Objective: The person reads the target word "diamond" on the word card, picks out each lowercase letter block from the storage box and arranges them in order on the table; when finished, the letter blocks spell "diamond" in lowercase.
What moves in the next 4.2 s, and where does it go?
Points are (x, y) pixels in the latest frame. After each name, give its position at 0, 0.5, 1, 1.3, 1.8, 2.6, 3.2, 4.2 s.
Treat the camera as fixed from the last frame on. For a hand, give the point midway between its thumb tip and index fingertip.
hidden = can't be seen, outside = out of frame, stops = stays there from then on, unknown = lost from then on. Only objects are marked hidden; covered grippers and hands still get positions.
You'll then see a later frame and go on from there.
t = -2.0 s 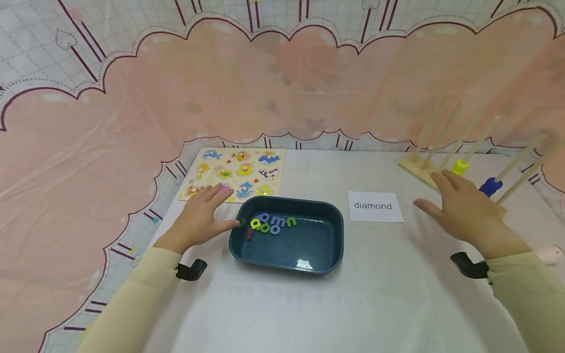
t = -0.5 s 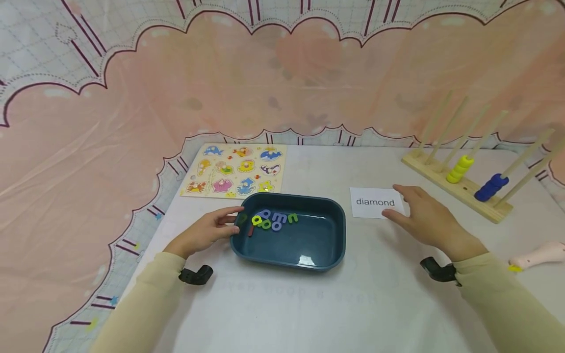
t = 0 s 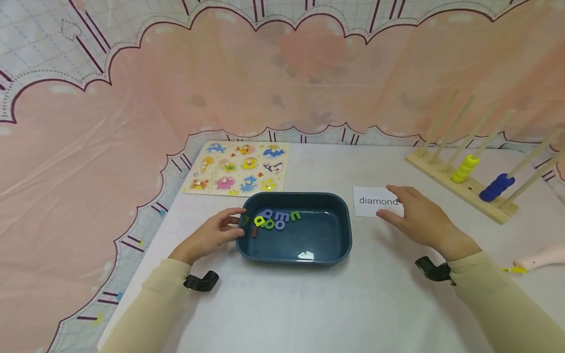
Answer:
right hand: (377, 201) (355, 199) (320, 204) (304, 205) (297, 202) (275, 211) (265, 223) (261, 228)

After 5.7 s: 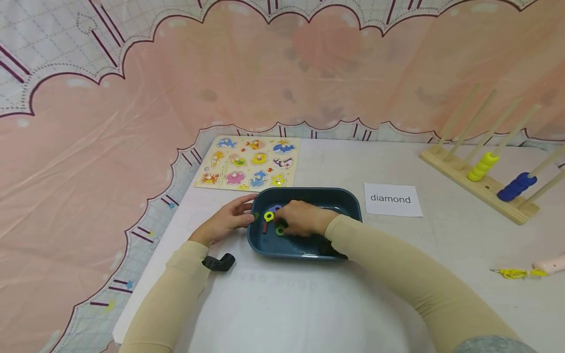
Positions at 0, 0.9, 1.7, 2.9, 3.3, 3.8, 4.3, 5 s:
green letter d block: (280, 230) (301, 207) (349, 199) (378, 210) (375, 216) stops
right hand: (271, 229) (294, 207) (343, 198) (372, 208) (369, 214) stops

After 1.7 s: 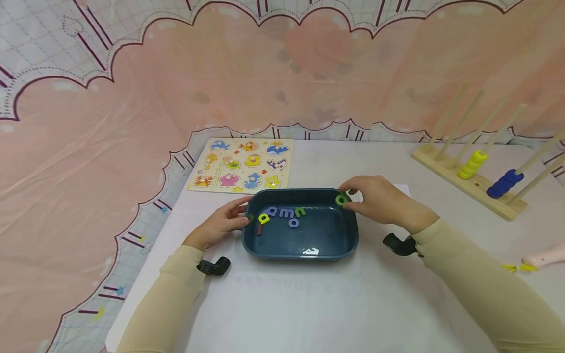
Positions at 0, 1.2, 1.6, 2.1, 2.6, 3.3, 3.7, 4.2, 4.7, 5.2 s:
green letter d block: (342, 199) (371, 210) (368, 216) stops
right hand: (336, 199) (365, 208) (362, 214) (362, 216) (361, 217) (361, 217) (361, 216) (364, 208) (361, 193) (333, 194)

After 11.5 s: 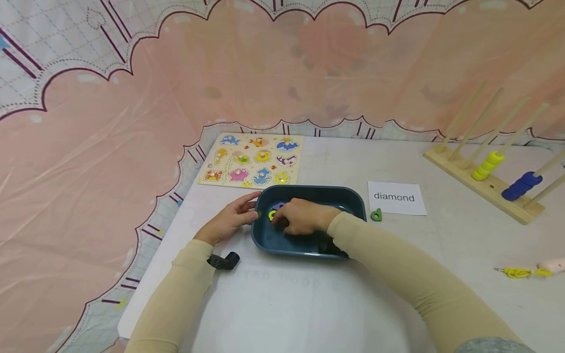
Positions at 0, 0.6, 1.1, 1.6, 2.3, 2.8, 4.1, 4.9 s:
red letter i block: (275, 225) hidden hidden hidden (289, 202) (312, 196) (386, 198) (387, 212)
right hand: (271, 229) (271, 230) (271, 229) (271, 223) (282, 205) (304, 196) (379, 198) (381, 211)

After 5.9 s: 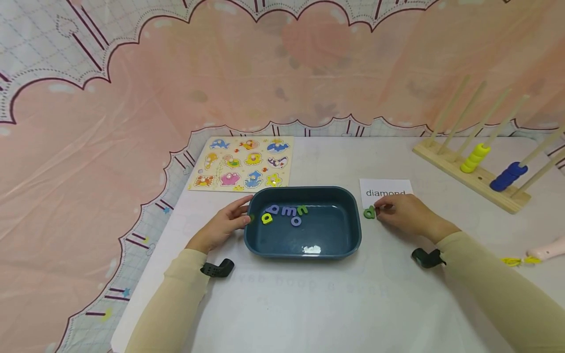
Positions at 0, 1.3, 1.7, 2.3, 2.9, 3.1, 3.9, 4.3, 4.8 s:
right hand: (371, 212) (369, 212) (370, 209) (354, 197) (314, 194) (304, 195) (281, 205) (272, 210) (264, 219)

